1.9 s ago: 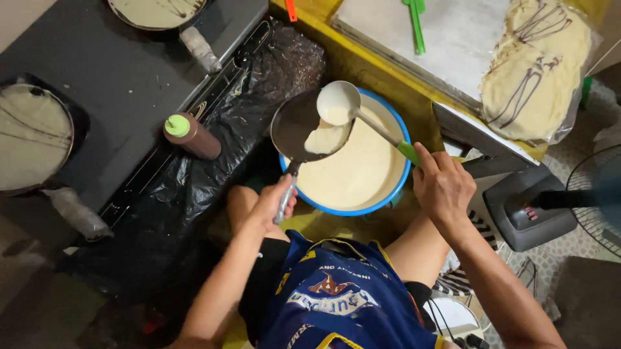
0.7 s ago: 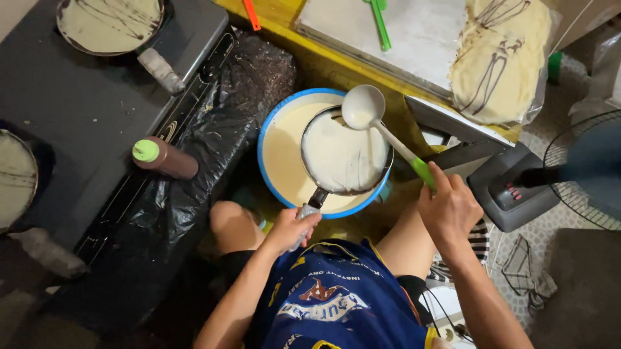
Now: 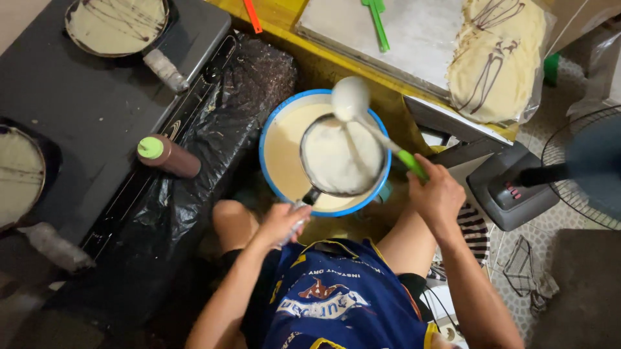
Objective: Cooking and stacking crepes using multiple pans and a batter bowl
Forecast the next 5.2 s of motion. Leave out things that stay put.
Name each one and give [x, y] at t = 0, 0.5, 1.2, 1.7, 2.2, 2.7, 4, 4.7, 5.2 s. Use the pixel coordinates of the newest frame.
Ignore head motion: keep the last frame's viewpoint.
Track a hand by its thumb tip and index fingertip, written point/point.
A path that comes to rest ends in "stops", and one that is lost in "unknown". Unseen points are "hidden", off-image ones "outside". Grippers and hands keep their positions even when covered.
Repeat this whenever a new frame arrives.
small frying pan with wrapped handle: [343, 156] [318, 157] [305, 140] [236, 59] [112, 10] [124, 49] stops
small frying pan with wrapped handle: [117, 23] [117, 23] [117, 23] [104, 7] outside outside [1, 241] [326, 181] [334, 168]
ladle with green handle: [375, 130] [361, 188] [345, 187] [367, 211] stops
chocolate squeeze bottle with green cap: [170, 157] [170, 157] [170, 157] [170, 157] [170, 157] [170, 157] [170, 157] [368, 168] [407, 205]
left hand: [311, 209]/[305, 219] [279, 203]/[270, 207] [290, 200]/[278, 207] [249, 148]/[254, 151] [158, 66]/[172, 77] [158, 130]/[191, 145] [156, 287]/[152, 292] [312, 241]/[309, 252] [317, 230]/[315, 244]
right hand: [413, 177]/[419, 157] [396, 208]/[395, 207] [323, 196]/[329, 197] [149, 47]/[147, 60] [417, 73]/[394, 72] [524, 82]/[542, 63] [184, 187]/[190, 131] [360, 194]/[369, 163] [390, 213]/[404, 187]

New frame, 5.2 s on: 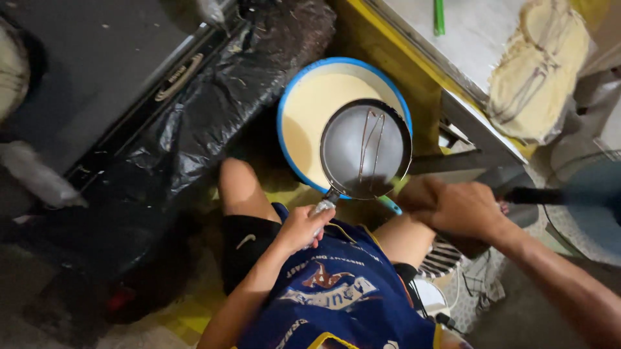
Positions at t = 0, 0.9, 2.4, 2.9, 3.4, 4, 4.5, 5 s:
small frying pan with wrapped handle: [366, 148] [257, 110] [303, 103] [325, 95] [363, 149] [381, 141] [362, 139] [349, 126]
ladle with green handle: [389, 204] hidden [387, 105] [380, 132] [394, 140] [424, 122] [388, 178] [373, 189]
chocolate squeeze bottle with green cap: [432, 202] [192, 93] stops
left hand: [332, 209]/[325, 222] [264, 211]/[247, 210] [286, 152]/[287, 173] [322, 170]/[324, 186] [336, 186]/[322, 197] [337, 194]/[332, 207] [306, 180]/[290, 177] [308, 179]/[291, 182]
right hand: [416, 206]/[432, 183] [346, 182]/[351, 168] [432, 156]/[430, 136] [435, 188]/[431, 166] [428, 189]/[432, 170] [447, 187]/[458, 166] [413, 200]/[413, 195] [382, 207]/[386, 185]

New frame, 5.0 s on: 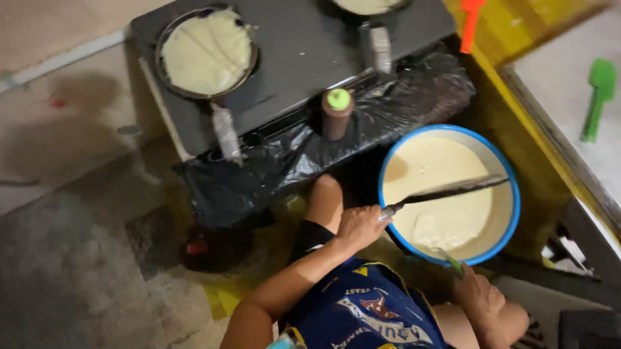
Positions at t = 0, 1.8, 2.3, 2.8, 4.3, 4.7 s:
small frying pan with wrapped handle: [452, 190] hidden hidden hidden [206, 65] [206, 65]
small frying pan with wrapped handle: [207, 53] outside outside outside [458, 226] [451, 209]
ladle with green handle: [450, 260] [472, 278] stops
chocolate squeeze bottle with green cap: [337, 113] [337, 113] [337, 113] [337, 113] [514, 265] [521, 290]
right hand: [452, 282]/[464, 263] outside outside outside [497, 279]/[512, 260] [487, 278]/[504, 253]

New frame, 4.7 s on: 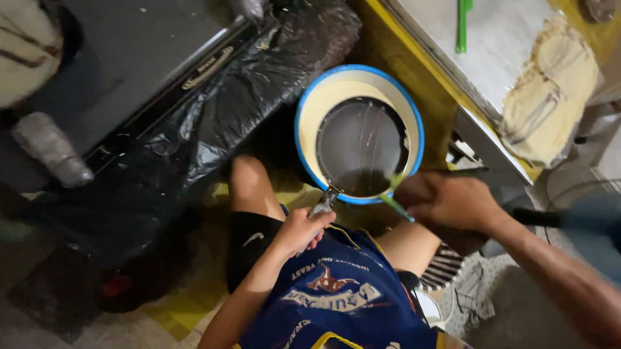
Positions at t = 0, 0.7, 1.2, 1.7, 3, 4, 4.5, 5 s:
small frying pan with wrapped handle: [362, 146] [192, 104] [335, 132] [347, 118] [380, 132] [406, 144] [359, 133] [367, 135]
ladle with green handle: [395, 206] [397, 185] [399, 171] [431, 166] [416, 139] [429, 148] [443, 140] [402, 191]
chocolate squeeze bottle with green cap: [432, 202] [307, 129] [228, 82] stops
left hand: [332, 213]/[324, 225] [243, 222]/[240, 230] [304, 189]/[288, 198] [312, 167]/[295, 176] [347, 163]/[337, 180] [361, 206]/[348, 214] [328, 184]/[307, 189] [309, 172]/[300, 164]
right hand: [404, 202]/[413, 172] [276, 130]/[281, 104] [415, 185]/[415, 183] [470, 199]/[470, 185] [441, 191]/[449, 166] [462, 206]/[466, 185] [457, 192]/[465, 178] [418, 213]/[413, 214]

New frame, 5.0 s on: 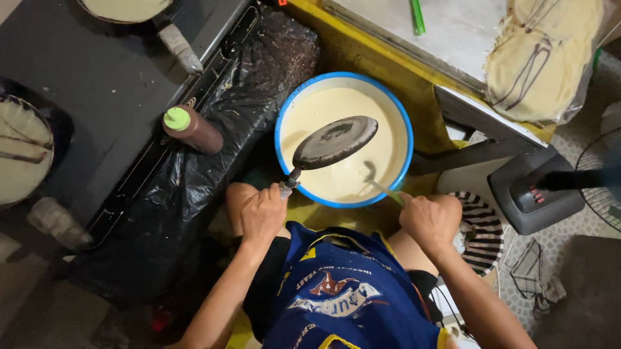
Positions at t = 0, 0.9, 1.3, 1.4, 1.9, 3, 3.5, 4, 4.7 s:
small frying pan with wrapped handle: [126, 8] outside outside outside [602, 7] [340, 5] [91, 190] [299, 167] [321, 153]
small frying pan with wrapped handle: [335, 142] [267, 53] outside outside [167, 46] stops
ladle with green handle: [384, 189] [388, 197] stops
chocolate squeeze bottle with green cap: [193, 130] [193, 130] [193, 130] [193, 130] [193, 130] [193, 130] [192, 129] [366, 178] [408, 169]
left hand: [286, 191]/[275, 185] [293, 147]/[295, 160] [200, 34]/[215, 49] [190, 28]/[206, 43] [199, 96]/[248, 94] [379, 159]/[364, 134] [187, 277]/[183, 280] [299, 232]/[292, 243] [310, 223]/[305, 238]
right hand: [409, 207]/[407, 208] [167, 36]/[167, 49] outside/[297, 1] [372, 25]/[352, 29] [537, 120]/[537, 119] [391, 126]/[367, 137] [188, 155]/[196, 108] [349, 197]/[355, 158] [390, 176]/[408, 149]

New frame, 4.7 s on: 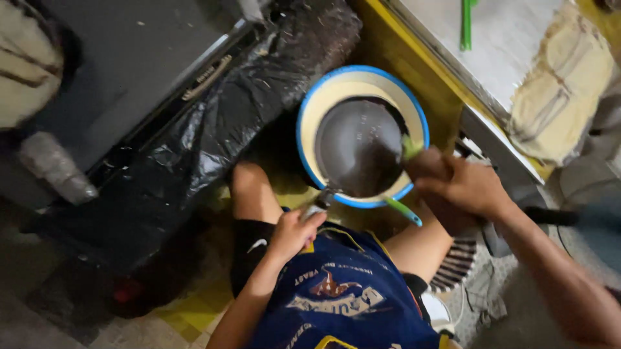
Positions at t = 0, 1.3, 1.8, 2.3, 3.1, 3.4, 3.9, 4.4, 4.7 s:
small frying pan with wrapped handle: [363, 147] [341, 136] [353, 131] [329, 107] [377, 147] [389, 151] [402, 155] [393, 153] [403, 155]
ladle with green handle: [402, 209] [435, 166] [420, 159] [420, 111] [429, 144] [433, 148] [449, 143] [433, 147] [434, 150]
chocolate squeeze bottle with green cap: [437, 180] [227, 96] stops
left hand: [323, 216]/[314, 230] [305, 190]/[285, 194] [317, 169]/[306, 182] [298, 160]/[298, 178] [342, 174]/[330, 188] [345, 196]/[333, 205] [345, 204]/[341, 215] [342, 200]/[334, 211] [351, 203]/[343, 213]
right hand: [418, 184]/[435, 160] [459, 187]/[458, 184] [460, 199]/[460, 176] [451, 161]/[451, 139] [449, 194]/[456, 168] [450, 197]/[459, 175] [462, 199]/[474, 176] [444, 203]/[454, 179] [446, 204]/[454, 181]

